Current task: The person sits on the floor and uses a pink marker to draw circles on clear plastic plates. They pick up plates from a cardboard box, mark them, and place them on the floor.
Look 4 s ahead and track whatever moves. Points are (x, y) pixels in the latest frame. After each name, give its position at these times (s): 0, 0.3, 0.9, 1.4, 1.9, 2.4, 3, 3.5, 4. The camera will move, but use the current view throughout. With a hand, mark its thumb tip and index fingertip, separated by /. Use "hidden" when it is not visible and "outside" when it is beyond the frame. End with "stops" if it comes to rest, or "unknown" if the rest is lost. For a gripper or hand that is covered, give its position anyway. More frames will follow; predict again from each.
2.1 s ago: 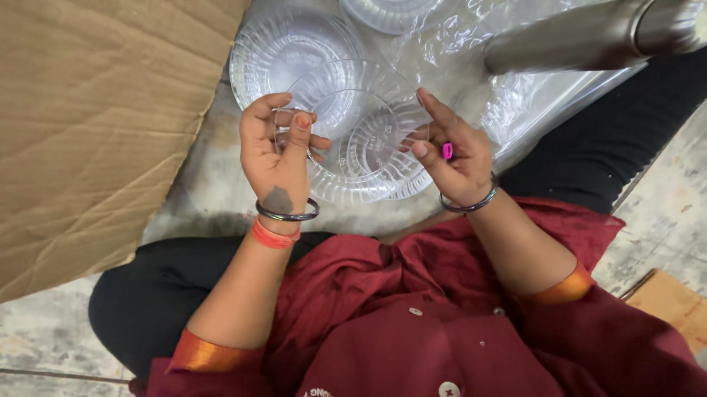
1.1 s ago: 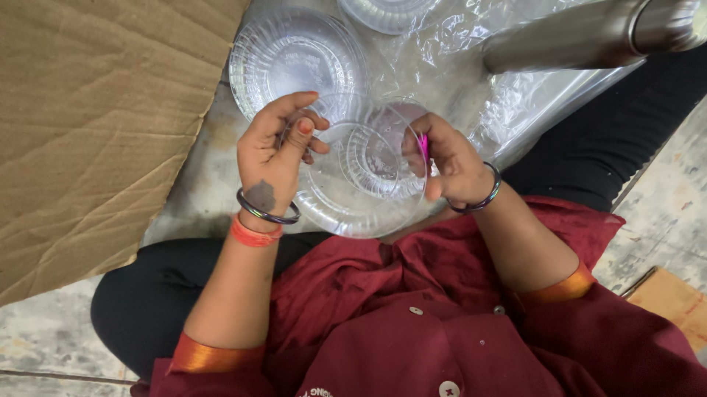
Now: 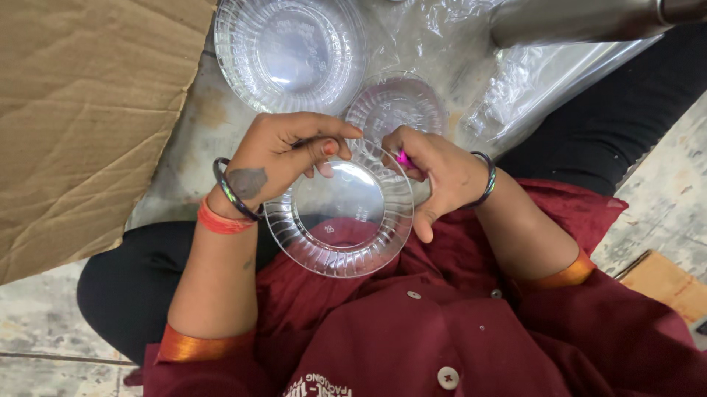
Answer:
pink-handled cutter: (402, 159) (398, 160) (399, 164) (414, 165) (462, 276) (445, 330) (403, 286) (430, 98) (464, 105)
clear plastic plate: (339, 206) (339, 208) (336, 207) (345, 261) outside outside (291, 81) (288, 91) (288, 91)
left hand: (336, 146)/(355, 131) (339, 147)/(356, 134) (336, 146)/(355, 134) (339, 141)/(359, 125) (373, 250)/(394, 230) (345, 312)/(358, 281) (258, 26)/outside (346, 99)/(314, 68) (325, 104)/(322, 103)
right hand: (427, 239)/(392, 158) (424, 244)/(393, 160) (413, 237)/(397, 158) (418, 227)/(411, 153) (468, 357)/(443, 254) (445, 381)/(456, 315) (385, 298)/(400, 279) (409, 101)/(429, 82) (432, 99)/(468, 65)

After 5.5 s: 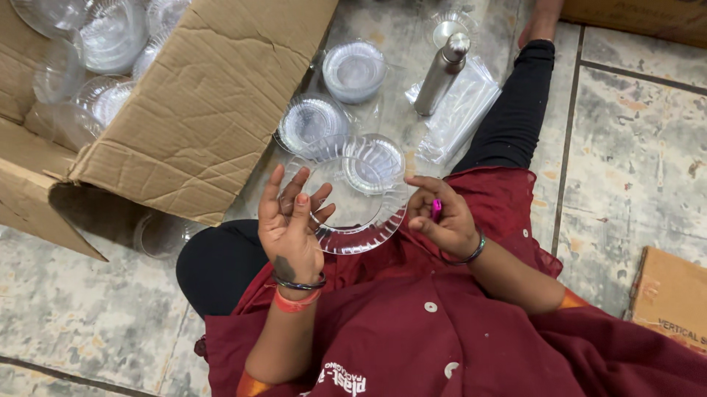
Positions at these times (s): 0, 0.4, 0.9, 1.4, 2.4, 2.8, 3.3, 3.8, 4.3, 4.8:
pink-handled cutter: (436, 206) (439, 202) (447, 203) (447, 199) (423, 173) (413, 169) (417, 162) (411, 162) (423, 166) (434, 181)
clear plastic plate: (348, 195) (356, 206) (372, 216) (387, 229) (312, 126) stops
clear plastic plate: (372, 163) (372, 163) (372, 163) (372, 163) (372, 163) (372, 163) (373, 173) (376, 168) (384, 166) (392, 148)
left hand: (304, 196)/(280, 167) (317, 203)/(295, 175) (331, 205)/(323, 175) (357, 211)/(359, 189) (304, 149)/(284, 144) (346, 171)/(331, 166) (337, 177)/(336, 174) (350, 175)/(334, 155) (346, 158)/(326, 136) (339, 147)/(321, 127)
right hand: (414, 224)/(408, 179) (415, 204)/(410, 165) (420, 206)/(416, 166) (426, 202)/(414, 176) (416, 142)/(412, 137) (396, 158)/(398, 150) (399, 152)/(410, 135) (392, 154)/(389, 135) (404, 158)/(402, 139) (414, 176)/(429, 139)

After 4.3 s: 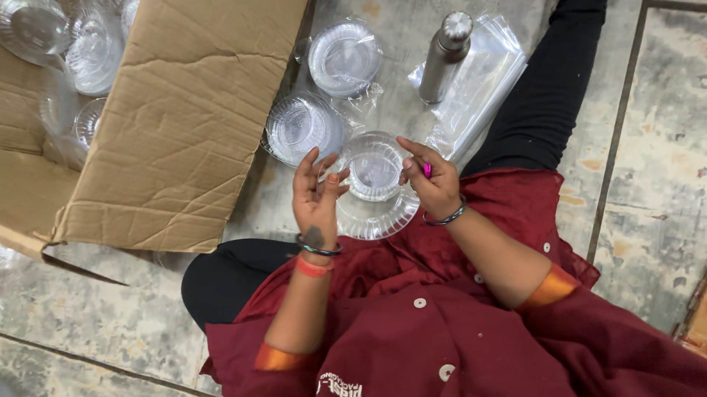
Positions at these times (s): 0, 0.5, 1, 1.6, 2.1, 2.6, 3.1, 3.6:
pink-handled cutter: (426, 170) (431, 200) (438, 203) (418, 180) (405, 189) (376, 186) (415, 166) (412, 167)
clear plastic plate: (370, 190) (368, 182) (364, 158) (349, 176) (346, 195) (324, 167) (302, 129) (302, 129)
left hand: (334, 174)/(313, 148) (317, 174)/(298, 150) (306, 171)/(280, 160) (302, 171)/(281, 145) (308, 174)/(295, 145) (293, 169)/(275, 153) (312, 153)/(294, 163) (348, 178)/(341, 172)
right hand: (405, 163)/(401, 141) (409, 193)/(424, 151) (411, 184)/(418, 158) (427, 171)/(411, 156) (400, 250)/(395, 183) (374, 198)/(387, 191) (407, 135)/(407, 150) (401, 137)/(402, 152)

